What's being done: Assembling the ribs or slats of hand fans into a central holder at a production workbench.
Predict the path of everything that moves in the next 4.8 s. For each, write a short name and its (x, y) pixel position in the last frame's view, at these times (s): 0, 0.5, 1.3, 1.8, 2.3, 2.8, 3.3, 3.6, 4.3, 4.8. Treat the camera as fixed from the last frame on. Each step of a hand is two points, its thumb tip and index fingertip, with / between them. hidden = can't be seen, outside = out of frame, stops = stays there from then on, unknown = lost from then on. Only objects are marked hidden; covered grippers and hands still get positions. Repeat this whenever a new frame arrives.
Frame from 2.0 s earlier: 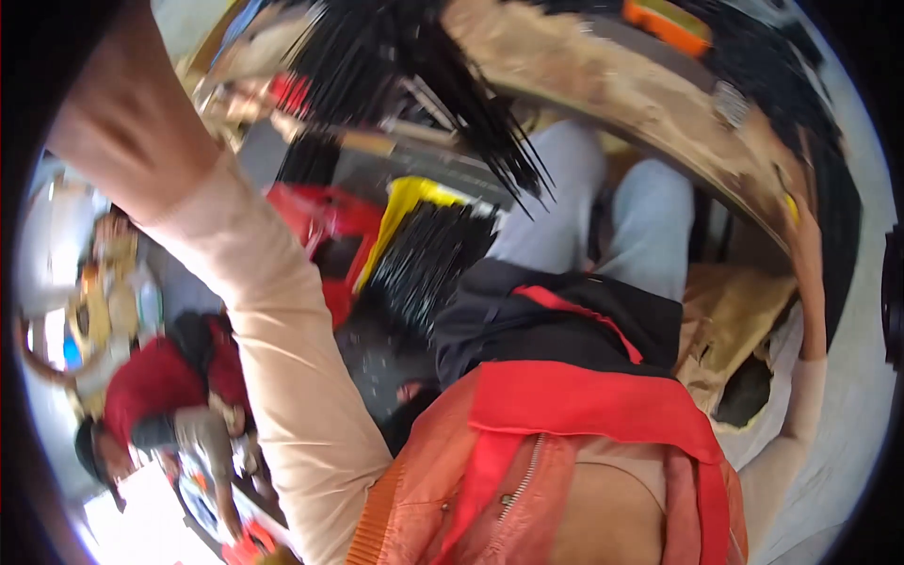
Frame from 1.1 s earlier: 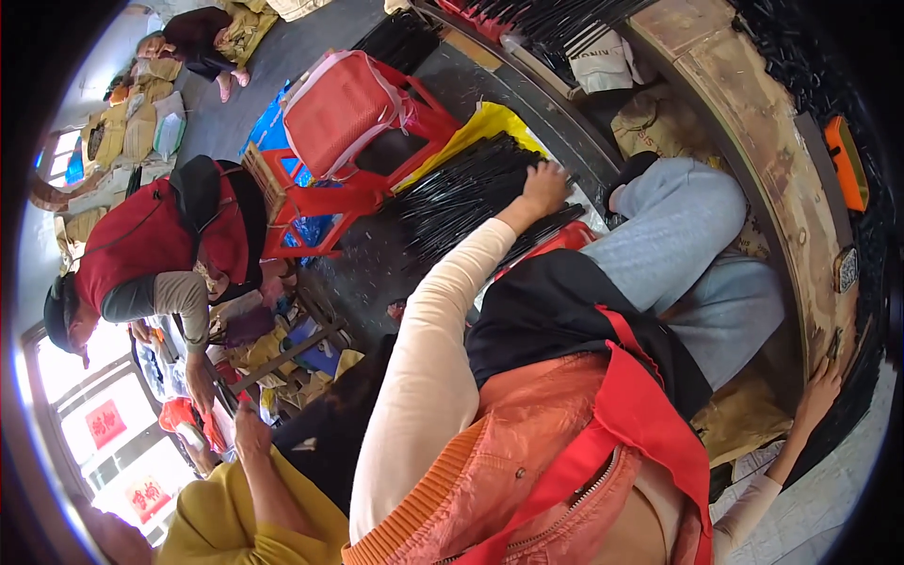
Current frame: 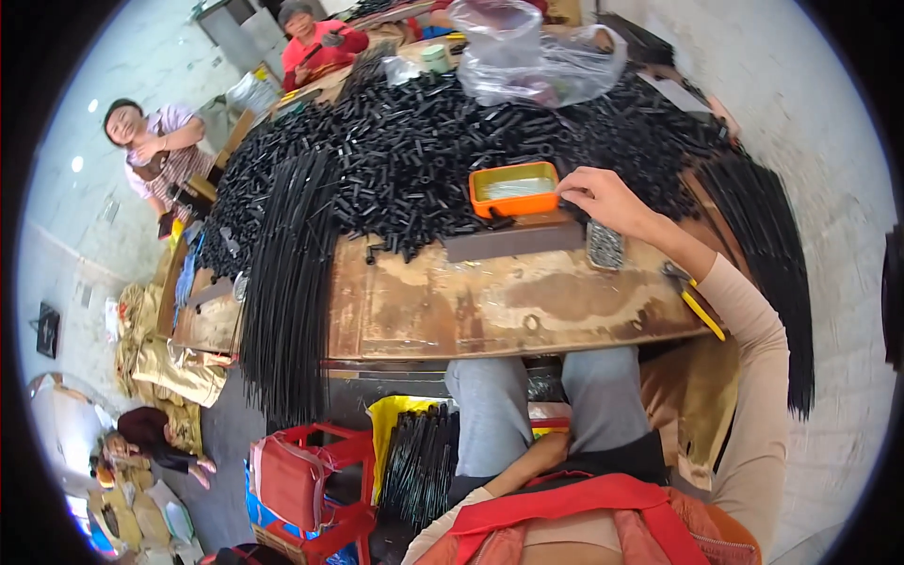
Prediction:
small black plastic holder: hidden (429, 133) (264, 132) (269, 147) (301, 151) hidden hidden hidden (378, 228) (367, 357)
left hand: (568, 443)/(571, 441) (571, 445)/(568, 444) (281, 197)/(250, 172) (279, 186)/(253, 160) (296, 183)/(279, 156) (323, 179)/(319, 155) (492, 414)/(503, 400) (497, 406)/(503, 395) (478, 405)/(482, 396) (481, 408)/(484, 400)
right hand: (570, 197)/(563, 192) (425, 147)/(429, 139) (270, 128)/(275, 129) (268, 138)/(274, 139) (299, 138)/(305, 140) (341, 148)/(348, 147) (407, 231)/(406, 234) (395, 207)/(404, 208) (364, 219)/(363, 228) (344, 350)/(352, 349)

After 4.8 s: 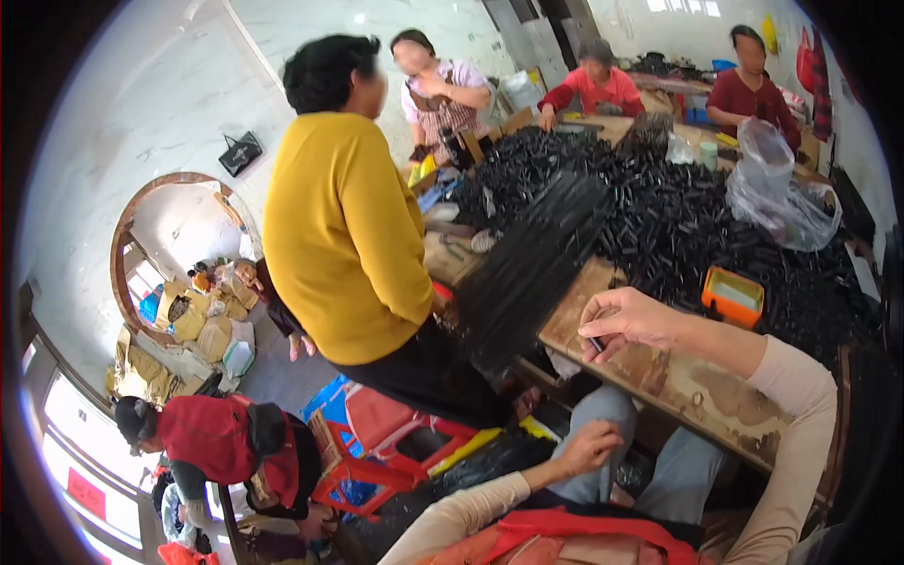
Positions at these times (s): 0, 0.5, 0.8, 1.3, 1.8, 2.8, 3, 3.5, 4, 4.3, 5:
left hand: (609, 447)/(617, 442) (627, 465)/(635, 452) (630, 460)/(635, 449) (625, 452)/(635, 448) (622, 448)/(627, 445) (599, 454)/(597, 444) (588, 458)/(587, 446) (630, 445)/(636, 438) (631, 452)/(640, 436) (624, 465)/(635, 441) (634, 463)/(633, 444)
right hand: (586, 327)/(587, 332) (648, 509)/(638, 505) (646, 508)/(648, 501) (617, 354)/(607, 348) (586, 287)/(562, 268) (544, 486)/(540, 482) (549, 486)/(547, 481) (549, 493)/(536, 488) (547, 470)/(546, 455) (553, 493)/(559, 482) (543, 505)/(526, 494)

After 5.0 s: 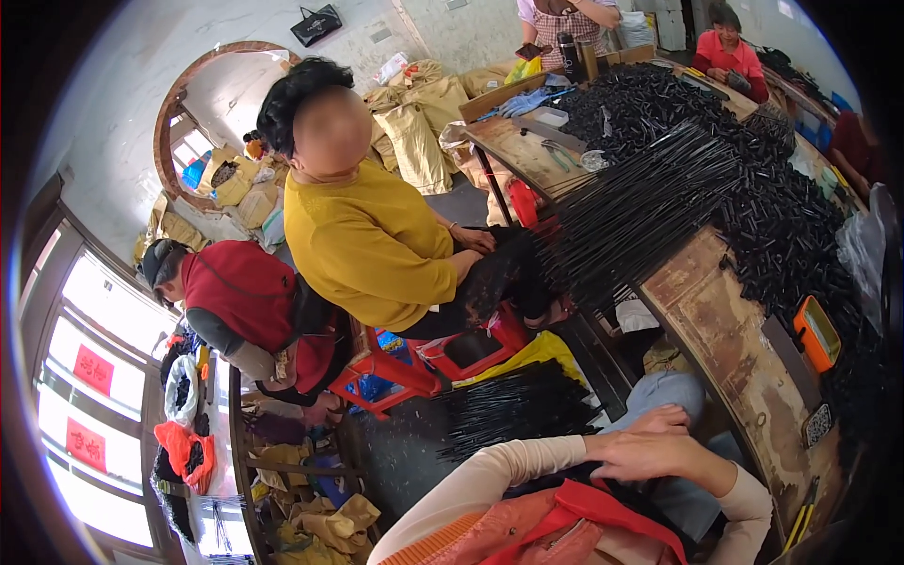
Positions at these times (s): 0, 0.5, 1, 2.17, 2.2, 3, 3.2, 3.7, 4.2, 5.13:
left hand: (676, 457)/(681, 437) (673, 457)/(682, 437) (673, 454)/(683, 440) (637, 238)/(627, 206) (619, 203)/(601, 168) (634, 443)/(627, 388) (641, 442)/(637, 387) (639, 448)/(639, 396) (637, 520)/(648, 523) (633, 521)/(637, 511)
right hand: (591, 478)/(575, 458) (604, 473)/(601, 472) (597, 472)/(598, 464) (622, 511)/(621, 494) (622, 510)/(621, 494) (695, 413)/(689, 418) (693, 420)/(694, 419) (687, 432)/(688, 421) (696, 528)/(687, 519) unknown

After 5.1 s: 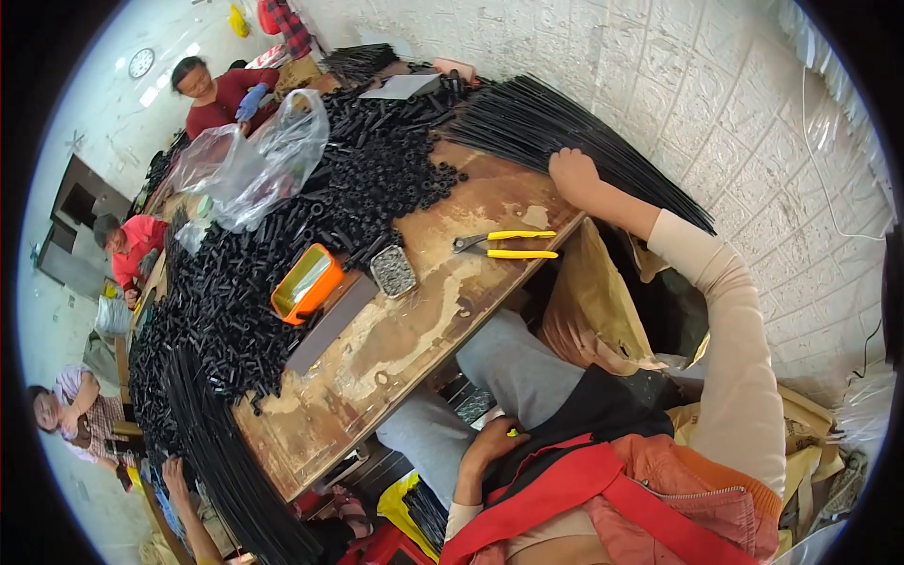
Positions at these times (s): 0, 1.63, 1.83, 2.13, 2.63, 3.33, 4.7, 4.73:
bundle of thin black ribs: hidden hidden hidden (195, 395) (247, 460) (310, 474) (324, 408) (349, 421)
left hand: (529, 437)/(521, 430) (505, 431)/(502, 416) (429, 380)/(429, 359) (307, 419)/(347, 381) (298, 504)/(319, 471) (310, 479)/(321, 444) (289, 418)/(332, 384) (299, 407)/(340, 376)

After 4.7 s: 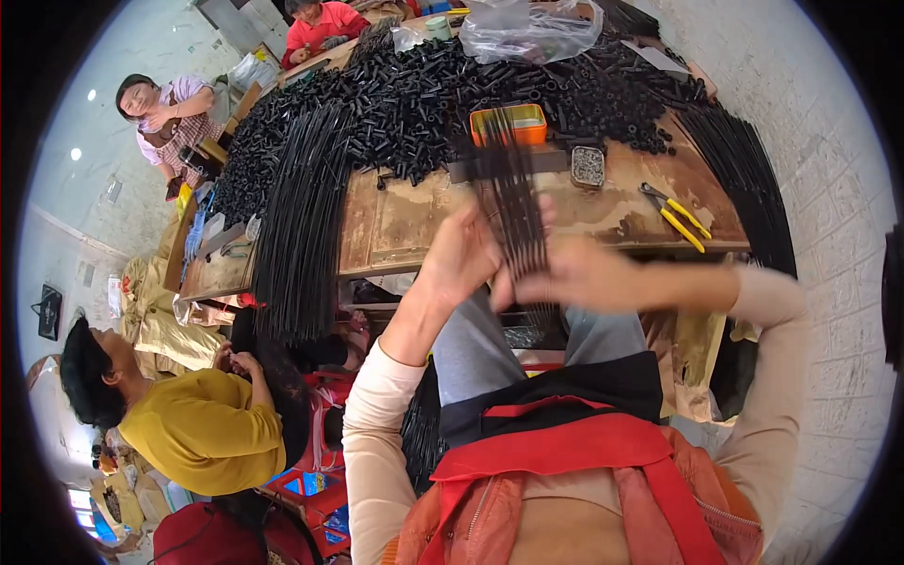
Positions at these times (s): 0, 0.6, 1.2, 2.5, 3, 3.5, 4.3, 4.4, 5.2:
bundle of thin black ribs: (514, 219) (515, 206) (519, 197) (512, 179) (508, 203) (509, 217) stops
left hand: (474, 182)/(526, 187) (502, 252)/(505, 235) (515, 237)/(521, 217) (528, 245)/(529, 202) (512, 205)/(514, 178) (500, 193)/(506, 177) (502, 204)/(507, 184) (501, 204)/(506, 183) (509, 217)/(517, 191)
right hand: (518, 285)/(503, 282) (508, 265)/(494, 256) (536, 184)/(525, 176) (512, 131)/(510, 128) (535, 152)/(516, 136) (565, 208)/(516, 178) (549, 205)/(518, 180) (557, 198)/(529, 171) (584, 206)/(551, 180)

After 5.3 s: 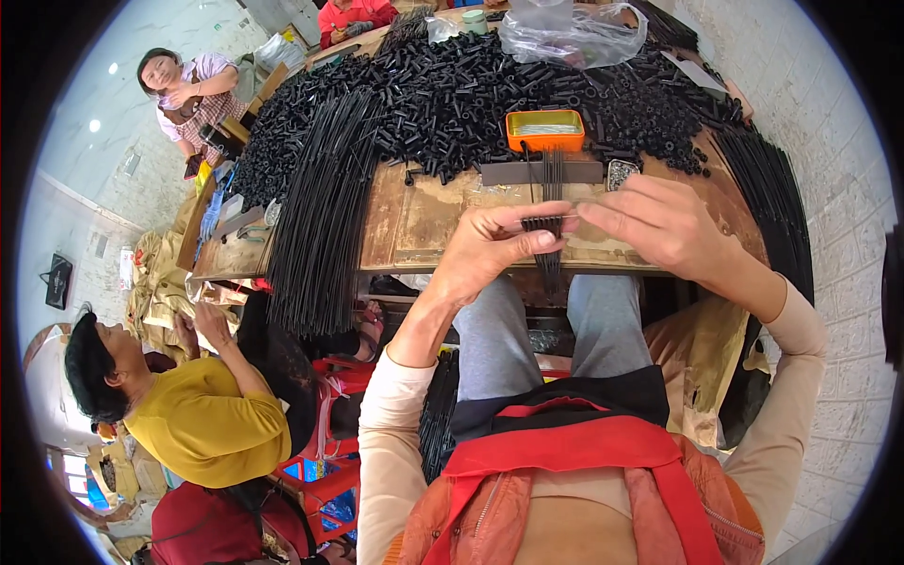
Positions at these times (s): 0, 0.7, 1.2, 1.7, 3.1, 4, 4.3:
bundle of thin black ribs: (548, 229) (547, 215) (551, 220) (549, 218) (549, 211) stops
thin silver wire: (554, 216) (546, 269) (548, 314) (545, 284) (566, 253) (591, 256) (587, 248)
left hand: (552, 236)/(562, 207) (552, 285)/(566, 236) (560, 279)/(576, 232) (546, 283)/(577, 231) (560, 279)/(579, 230) stops
right hand: (623, 234)/(594, 206) (577, 149)/(576, 147) (552, 127)/(548, 126) (583, 164)/(569, 151) (584, 152)/(581, 145) (568, 152)/(564, 147) (568, 155)/(567, 149)

